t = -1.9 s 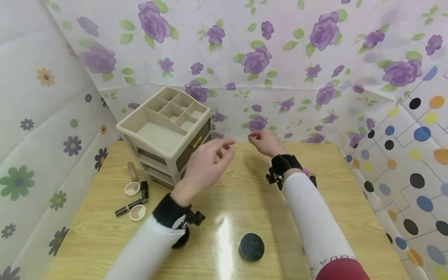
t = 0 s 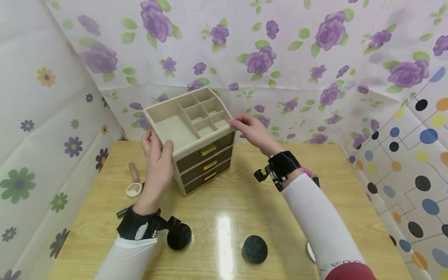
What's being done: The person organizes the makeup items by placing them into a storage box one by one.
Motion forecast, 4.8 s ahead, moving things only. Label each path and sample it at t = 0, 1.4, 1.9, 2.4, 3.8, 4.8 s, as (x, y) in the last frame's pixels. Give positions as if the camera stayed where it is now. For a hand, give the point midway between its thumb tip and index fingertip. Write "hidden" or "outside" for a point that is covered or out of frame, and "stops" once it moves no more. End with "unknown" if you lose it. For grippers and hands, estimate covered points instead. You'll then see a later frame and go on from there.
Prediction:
beige makeup storage box: (194, 140) (235, 134) stops
translucent drawer with gold handle: (199, 145) (235, 146) (236, 146) (236, 146) (236, 149) (237, 158)
left hand: (162, 131) (201, 114) (201, 114) (201, 114) (202, 114) (204, 117)
right hand: (229, 123) (267, 134) (276, 140) (240, 155) (231, 152) (233, 170)

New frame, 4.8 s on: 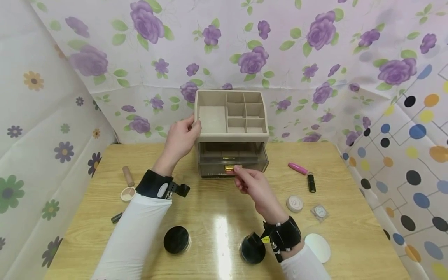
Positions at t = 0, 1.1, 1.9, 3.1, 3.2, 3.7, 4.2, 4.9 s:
translucent drawer with gold handle: (232, 159) (232, 164) stops
right hand: (228, 170) (228, 182) (232, 191) (269, 186) (272, 184) (280, 174) (288, 162) (287, 164)

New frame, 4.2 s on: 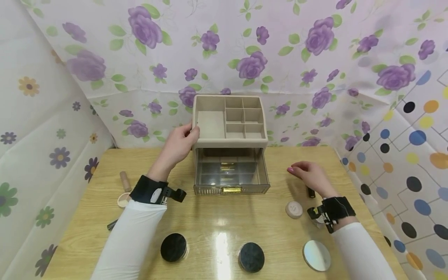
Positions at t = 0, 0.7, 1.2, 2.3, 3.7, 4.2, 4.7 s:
pink lipstick tube: (294, 170) (293, 171) (291, 172) (288, 168) (281, 160) (270, 163) (256, 166)
right hand: (287, 166) (286, 169) (284, 170) (280, 167) (273, 150) (261, 153) (248, 155)

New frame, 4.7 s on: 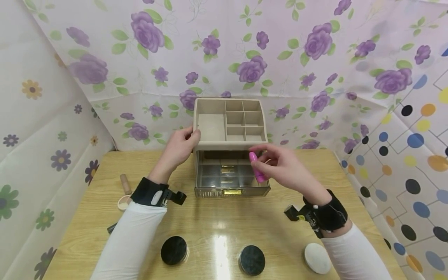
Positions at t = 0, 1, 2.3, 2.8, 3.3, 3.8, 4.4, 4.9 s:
pink lipstick tube: (257, 167) (229, 175) (208, 175) (202, 177) stops
right hand: (248, 157) (218, 167) (202, 170) (200, 168) (200, 167) (202, 163) (216, 160) (225, 159)

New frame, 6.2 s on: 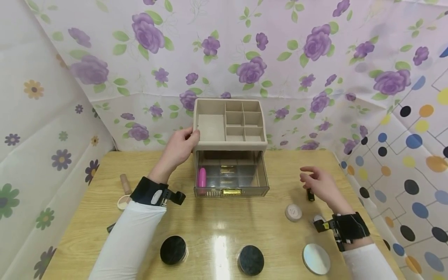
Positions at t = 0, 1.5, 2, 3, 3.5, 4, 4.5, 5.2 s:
black lipstick tube: (310, 192) (315, 194) (314, 194) (315, 194) (311, 183) (295, 172) (273, 169) (245, 169)
right hand: (296, 170) (306, 189) (306, 189) (304, 185) (302, 172) (288, 161) (266, 158) (237, 159)

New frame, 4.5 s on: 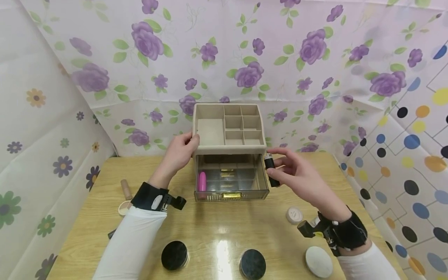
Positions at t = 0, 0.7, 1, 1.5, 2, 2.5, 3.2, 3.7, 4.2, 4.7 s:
black lipstick tube: (272, 171) (244, 171) (230, 173) (221, 178) (218, 179) (214, 179) stops
right hand: (265, 160) (236, 162) (222, 167) (213, 173) (210, 177) (207, 177) (206, 173) (206, 173) (219, 166) (258, 154)

